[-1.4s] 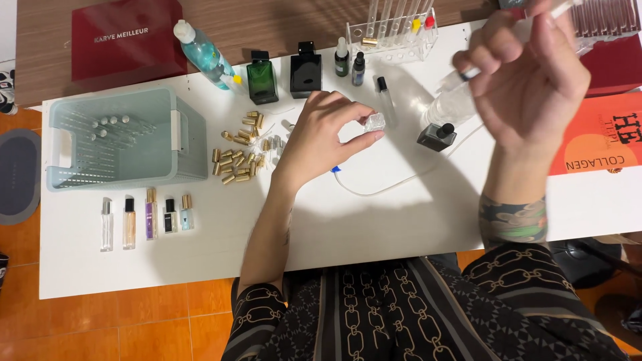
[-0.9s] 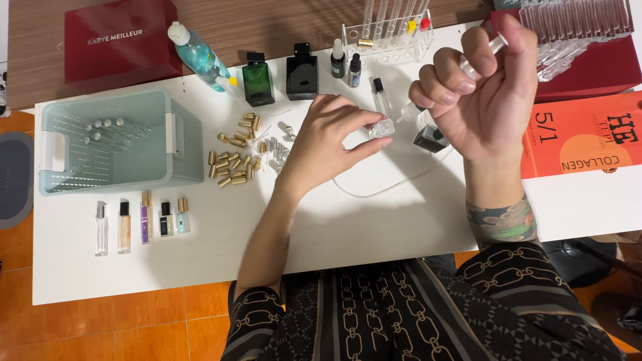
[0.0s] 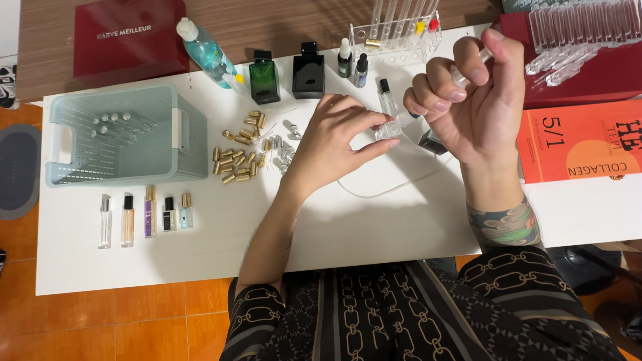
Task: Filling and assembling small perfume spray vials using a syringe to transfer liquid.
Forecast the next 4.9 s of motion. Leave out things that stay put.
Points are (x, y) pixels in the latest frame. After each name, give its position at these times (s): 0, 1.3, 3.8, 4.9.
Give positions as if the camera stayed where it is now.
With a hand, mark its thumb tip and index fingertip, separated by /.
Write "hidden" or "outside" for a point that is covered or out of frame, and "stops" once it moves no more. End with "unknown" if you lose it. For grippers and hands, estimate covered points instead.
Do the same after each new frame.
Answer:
clear plastic syringe: (448, 83) (436, 93) (578, 89) (419, 123)
small clear glass vial: (387, 131) (388, 133) (349, 154) (349, 154)
thin clear flexible tube: (401, 187) (401, 187) (394, 189) (378, 176)
left hand: (394, 143)/(387, 122) (393, 144)/(386, 124) (347, 113)/(344, 109) (348, 137)/(349, 131)
right hand: (493, 39)/(484, 96) (468, 52)/(460, 71) (641, 91)/(600, 74) (407, 141)/(411, 110)

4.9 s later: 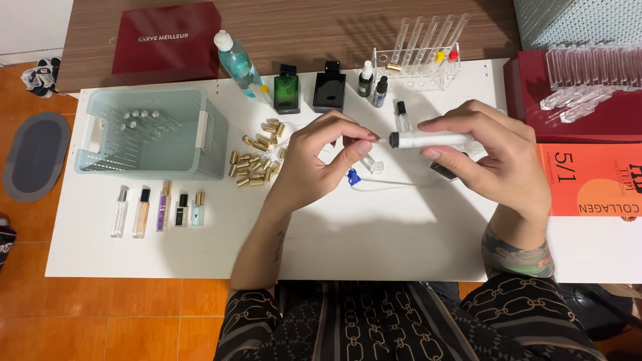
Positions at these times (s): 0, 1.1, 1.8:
right hand: (424, 155)/(430, 127) (416, 145)/(417, 126) (416, 147)/(415, 130)

